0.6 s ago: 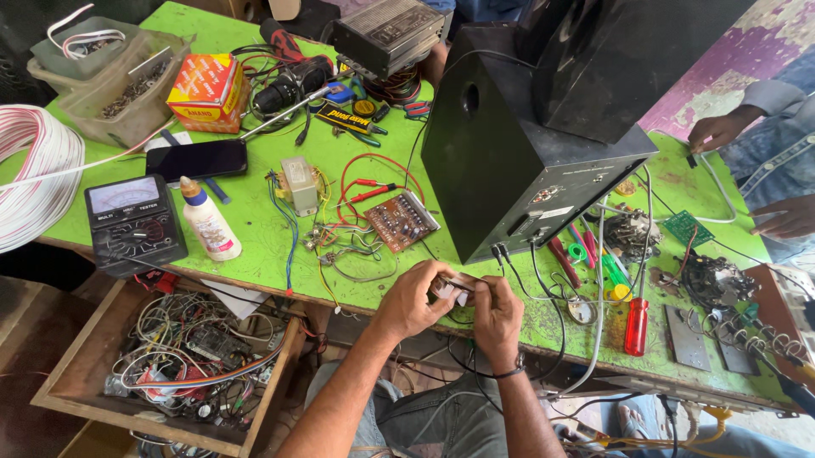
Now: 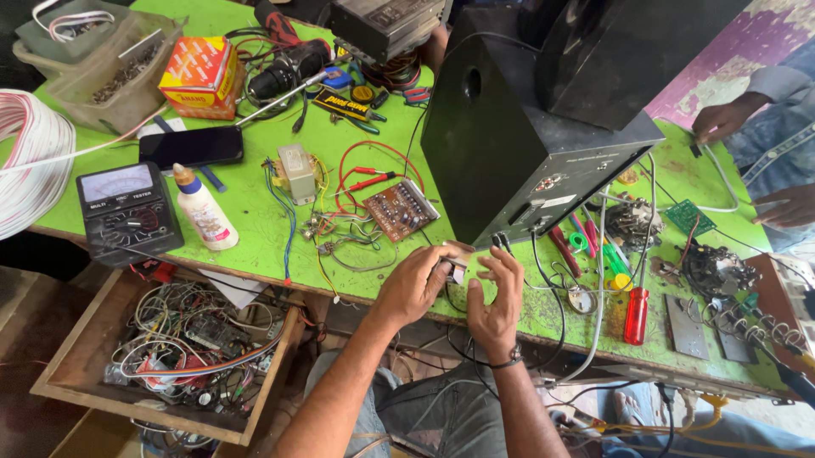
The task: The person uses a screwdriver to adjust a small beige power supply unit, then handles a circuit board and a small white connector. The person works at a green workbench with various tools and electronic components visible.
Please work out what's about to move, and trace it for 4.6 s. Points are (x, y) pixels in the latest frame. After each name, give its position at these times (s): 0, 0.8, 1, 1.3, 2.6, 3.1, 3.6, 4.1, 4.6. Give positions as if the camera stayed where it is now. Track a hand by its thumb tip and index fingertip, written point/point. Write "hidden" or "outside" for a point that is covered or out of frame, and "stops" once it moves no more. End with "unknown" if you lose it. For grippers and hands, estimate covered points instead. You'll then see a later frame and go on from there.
left hand: (449, 265)/(454, 251) (446, 272)/(459, 252) (451, 282)/(465, 253) (448, 289)/(464, 262) (452, 285)/(465, 256) (455, 285)/(468, 253) (454, 290)/(467, 259) (451, 274)/(458, 246) (454, 277)/(455, 263)
right hand: (475, 280)/(481, 262) (464, 281)/(468, 270) (462, 279)/(468, 264) (462, 281)/(465, 267) (469, 277)/(475, 272) (473, 279)/(481, 270) (474, 278)/(477, 276) (459, 280)/(456, 268) (464, 282)/(470, 264)

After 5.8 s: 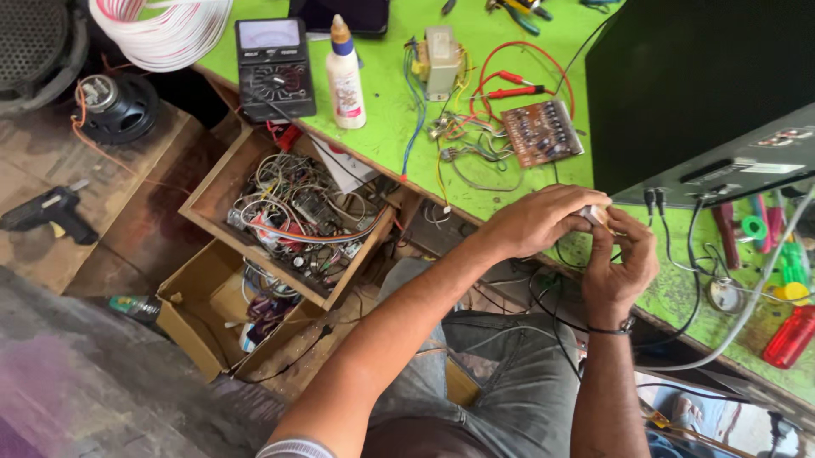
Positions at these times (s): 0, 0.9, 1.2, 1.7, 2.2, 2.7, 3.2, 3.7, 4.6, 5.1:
small circuit board with white connector: (596, 215) (598, 208) (585, 225) (291, 257) hidden hidden hidden (329, 279) stops
long grey circuit board with colored wires: (313, 210) (313, 210) (313, 210) (313, 210) (313, 210) (313, 210) (313, 210) (338, 248) (397, 340) (508, 267)
left hand: (584, 227)/(607, 199) (582, 221)/(593, 209) (563, 246)/(571, 228) (292, 251)/(282, 242) (324, 260)/(321, 252) (332, 256)/(327, 255) (317, 223)/(316, 225) (249, 194)/(265, 204) (215, 306)/(261, 337) (502, 299)/(492, 240)
right hand: (600, 224)/(615, 219) (589, 225)/(597, 223) (617, 236)/(627, 223) (601, 239)/(597, 237) (603, 241)/(598, 238) (602, 241)/(598, 239) (600, 242)/(597, 239) (599, 243)/(596, 240) (495, 339)/(455, 299) (545, 294)/(563, 277)

